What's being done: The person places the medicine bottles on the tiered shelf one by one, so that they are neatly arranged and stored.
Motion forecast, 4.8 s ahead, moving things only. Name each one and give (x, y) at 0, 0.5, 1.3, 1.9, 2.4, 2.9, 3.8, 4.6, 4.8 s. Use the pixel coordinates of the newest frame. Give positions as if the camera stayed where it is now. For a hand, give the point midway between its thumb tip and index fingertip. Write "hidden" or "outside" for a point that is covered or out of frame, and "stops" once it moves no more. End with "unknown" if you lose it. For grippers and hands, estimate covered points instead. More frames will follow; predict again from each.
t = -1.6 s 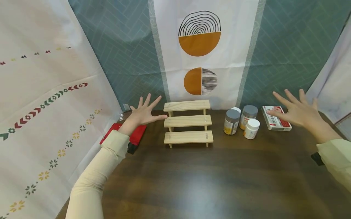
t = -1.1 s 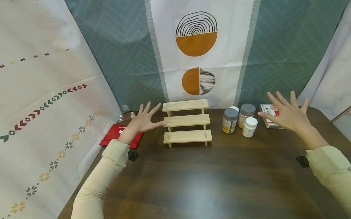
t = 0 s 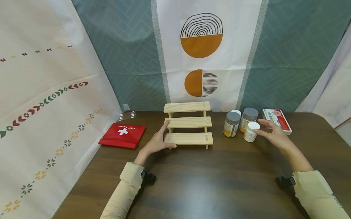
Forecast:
small white medicine bottle: (251, 132) (251, 132) (251, 132) (252, 131) (253, 129) (255, 119) (233, 100) (190, 96) (183, 100)
right hand: (255, 125) (252, 128) (252, 128) (252, 127) (254, 124) (256, 114) (234, 93) (190, 90) (183, 93)

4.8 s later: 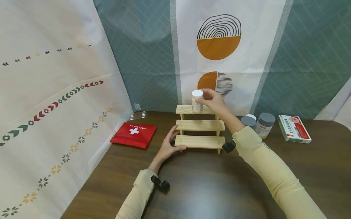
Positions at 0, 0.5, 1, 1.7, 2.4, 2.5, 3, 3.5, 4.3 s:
small white medicine bottle: (197, 102) (189, 103) stops
right hand: (197, 95) (188, 96) (188, 96) (189, 99) (202, 102) (205, 102) (223, 108) (241, 107) (265, 104)

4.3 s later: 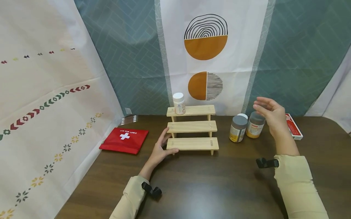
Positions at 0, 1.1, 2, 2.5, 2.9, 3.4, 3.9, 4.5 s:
grey-lidded bottle with orange and white label: (256, 125) (256, 125) (252, 124) (253, 124) (253, 124) (255, 122) (264, 118) (262, 107)
right hand: (254, 102) (255, 108) (253, 115) (252, 117) (252, 116) (255, 116) (264, 111) (264, 102)

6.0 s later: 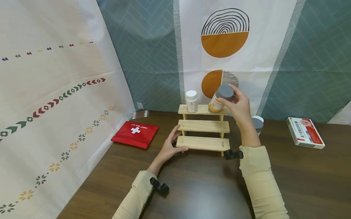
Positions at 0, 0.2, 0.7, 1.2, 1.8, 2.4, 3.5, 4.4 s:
right hand: (222, 91) (221, 90) (216, 89) (215, 89) (215, 90) (221, 88) (238, 89) (256, 98)

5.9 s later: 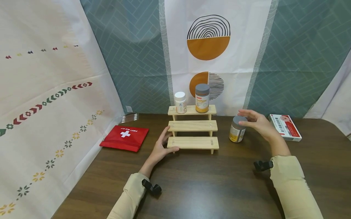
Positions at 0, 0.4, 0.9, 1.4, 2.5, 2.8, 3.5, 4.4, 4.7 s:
grey-lidded bottle with yellow and white label: (237, 130) (237, 130) (238, 129) (238, 129) (235, 126) (232, 122) (210, 119) (186, 116) (185, 117)
right hand: (237, 117) (237, 118) (237, 119) (237, 120) (234, 114) (233, 110) (209, 107) (185, 105) (183, 107)

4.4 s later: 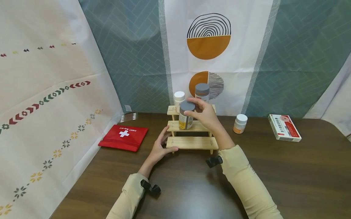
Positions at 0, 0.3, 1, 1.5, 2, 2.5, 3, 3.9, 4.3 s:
right hand: (185, 105) (182, 107) (179, 108) (179, 108) (189, 108) (205, 106) (219, 105) (246, 106) (243, 110)

